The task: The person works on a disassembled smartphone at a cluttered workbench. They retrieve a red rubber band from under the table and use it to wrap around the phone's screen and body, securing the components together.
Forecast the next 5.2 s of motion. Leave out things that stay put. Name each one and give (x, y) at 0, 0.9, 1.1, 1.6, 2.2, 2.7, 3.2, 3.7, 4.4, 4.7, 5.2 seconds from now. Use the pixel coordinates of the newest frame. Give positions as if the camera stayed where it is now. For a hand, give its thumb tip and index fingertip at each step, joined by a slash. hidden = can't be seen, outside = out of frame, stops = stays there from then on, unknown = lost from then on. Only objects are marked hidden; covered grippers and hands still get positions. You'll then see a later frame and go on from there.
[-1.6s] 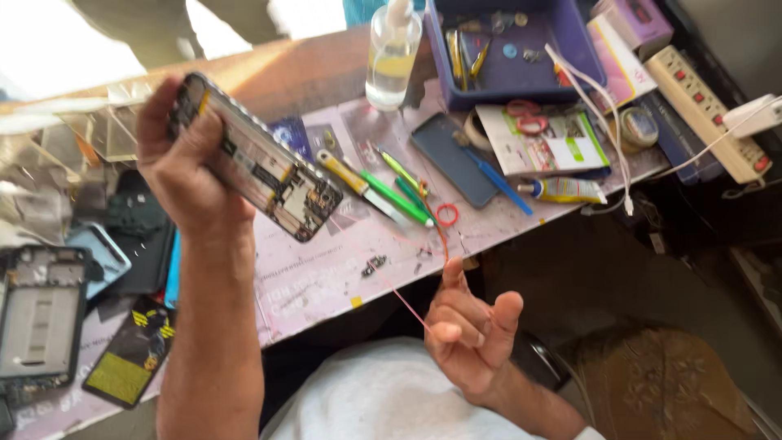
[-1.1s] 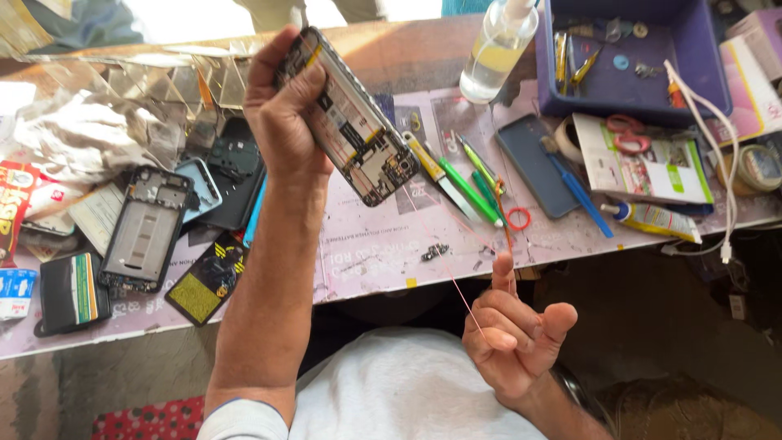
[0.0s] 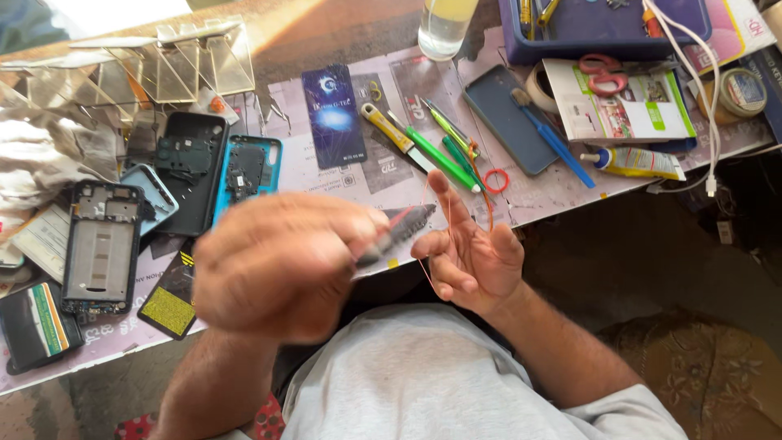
disassembled black smartphone: (389, 232) (415, 294) (418, 285) (397, 303) (390, 297) (389, 244) (379, 227) (352, 201) (298, 151) (273, 124) (298, 117)
thin pinkish-red rubber band: (434, 238) (415, 294) (417, 290) (399, 310) (390, 304) (390, 239) (385, 227) (369, 215) (341, 195) (340, 193) (365, 191)
left hand: (355, 255)/(331, 239) (407, 298)/(385, 226) (422, 254)/(410, 221) (397, 266)/(404, 226) (397, 264)/(390, 215) (391, 336)/(396, 299) (400, 296)/(430, 278) (408, 298)/(444, 289) (275, 105)/(237, 55) (231, 63)/(201, 19) (251, 64)/(224, 26)
right hand: (511, 223)/(432, 174) (440, 255)/(430, 178) (441, 243)/(434, 165) (425, 273)/(410, 199) (408, 280)/(391, 205) (410, 210)/(403, 146) (404, 212)/(385, 181) (400, 219)/(372, 205) (419, 293)/(400, 250) (426, 333)/(438, 314) (470, 339)/(468, 295)

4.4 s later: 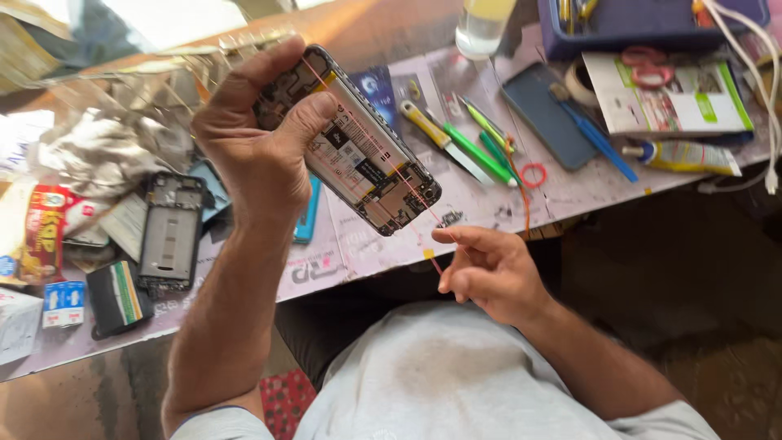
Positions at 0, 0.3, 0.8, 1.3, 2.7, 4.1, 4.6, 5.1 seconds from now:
disassembled black smartphone: (348, 141) (323, 119) (345, 113) (350, 113) (467, 310) (421, 246) (397, 206) (390, 196)
thin pinkish-red rubber band: (385, 183) (383, 181) (406, 181) (424, 184) (465, 310) (422, 240) (401, 199) (397, 190)
left hand: (329, 99)/(299, 53) (289, 63)/(265, 26) (305, 65)/(283, 32) (301, 77)/(268, 34) (457, 314)/(463, 246) (392, 176)/(387, 170) (344, 143)/(328, 135) (321, 136)/(306, 135)
right hand: (456, 281)/(438, 241) (463, 319)/(477, 300) (508, 327)/(506, 283) (615, 273)/(550, 246) (495, 245)/(477, 164) (469, 287)/(443, 233) (459, 262)/(449, 213) (472, 243)/(495, 205)

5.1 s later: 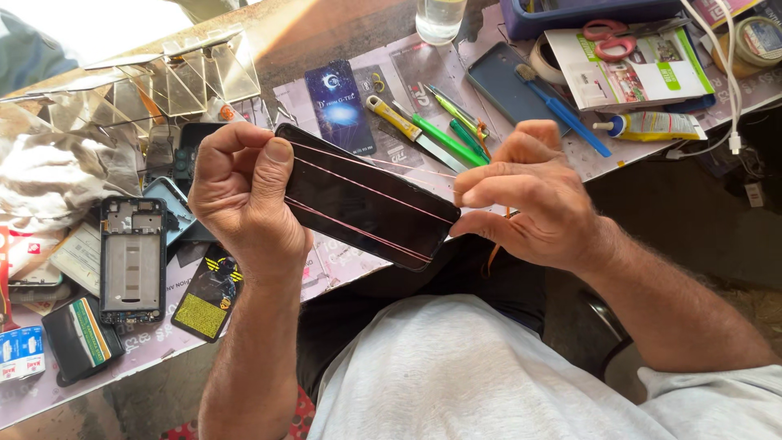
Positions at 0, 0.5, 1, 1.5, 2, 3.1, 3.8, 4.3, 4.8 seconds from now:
disassembled black smartphone: (364, 198) (353, 187) (339, 166) (351, 168) (407, 206) (397, 216) (393, 222) (404, 236) (404, 234)
thin pinkish-red rubber band: (370, 192) (362, 180) (350, 162) (357, 169) (407, 206) (397, 216) (393, 222) (403, 237) (401, 236)
left hand: (282, 141)/(266, 143) (266, 134)/(246, 137) (245, 124)/(226, 126) (266, 121)/(252, 125) (346, 183)/(340, 166) (337, 175)/(336, 172) (332, 172)/(336, 182) (348, 217)/(352, 207) (349, 207)/(356, 208)
right hand: (454, 238)/(474, 197) (453, 212)/(497, 193) (446, 175)/(490, 170) (455, 172)/(462, 133) (466, 194)/(452, 178) (459, 206)/(450, 193) (455, 212)/(446, 198) (455, 217)/(450, 206) (447, 220)/(448, 208)

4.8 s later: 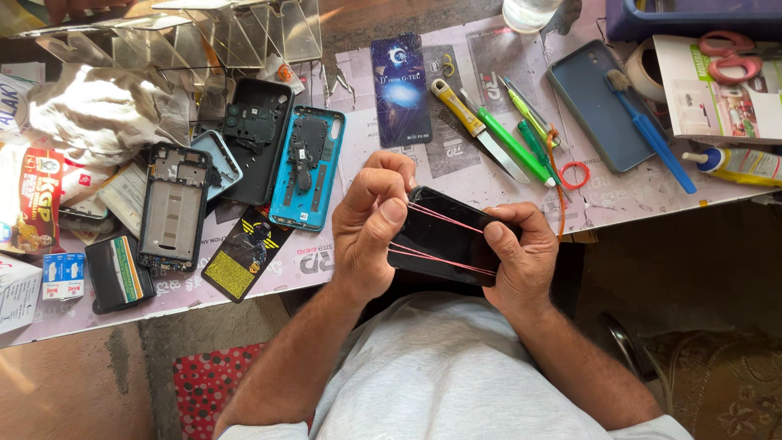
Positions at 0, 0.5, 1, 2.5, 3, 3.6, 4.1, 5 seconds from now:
disassembled black smartphone: (447, 238) (444, 231) (446, 228) (461, 249) (454, 253) (449, 221) (464, 150) (432, 139)
thin pinkish-red rubber band: (444, 240) (441, 233) (441, 227) (458, 250) (449, 254) (449, 224) (458, 150) (425, 137)
left hand: (398, 205)/(404, 205) (395, 200)/(416, 172) (396, 184)/(407, 169) (410, 222)/(423, 197) (397, 224)/(416, 197) (415, 218)/(419, 198) (398, 147)/(400, 124) (425, 146)/(421, 129)
right hand: (493, 229)/(497, 216) (490, 225)/(491, 215) (487, 213)/(486, 207) (507, 229)/(508, 221) (501, 236)/(506, 227) (488, 207)/(497, 188) (502, 157)/(514, 133) (441, 223)/(448, 143)

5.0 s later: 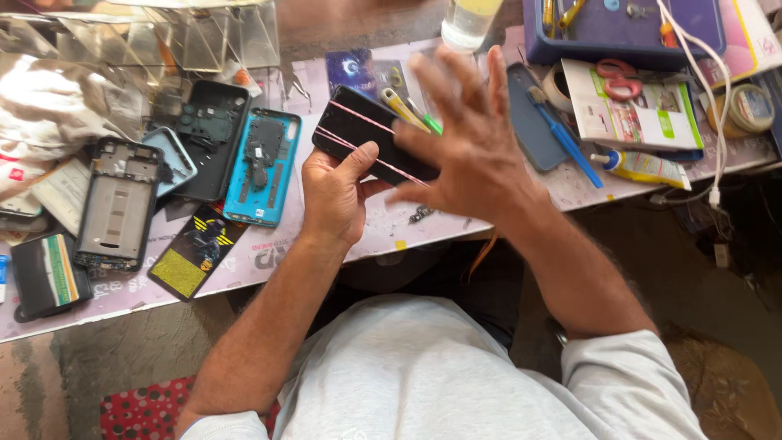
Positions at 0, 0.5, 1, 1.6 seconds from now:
disassembled black smartphone: (379, 141) (389, 164) (373, 217) (397, 183)
thin pinkish-red rubber band: (373, 138) (388, 166) (375, 219) (399, 181)
left hand: (372, 146)/(369, 132) (367, 171)/(360, 147) (349, 221)/(361, 200) (383, 192)/(390, 187)
right hand: (388, 212)/(391, 138) (436, 186)/(442, 162) (411, 197)/(405, 172) (515, 168)/(518, 165)

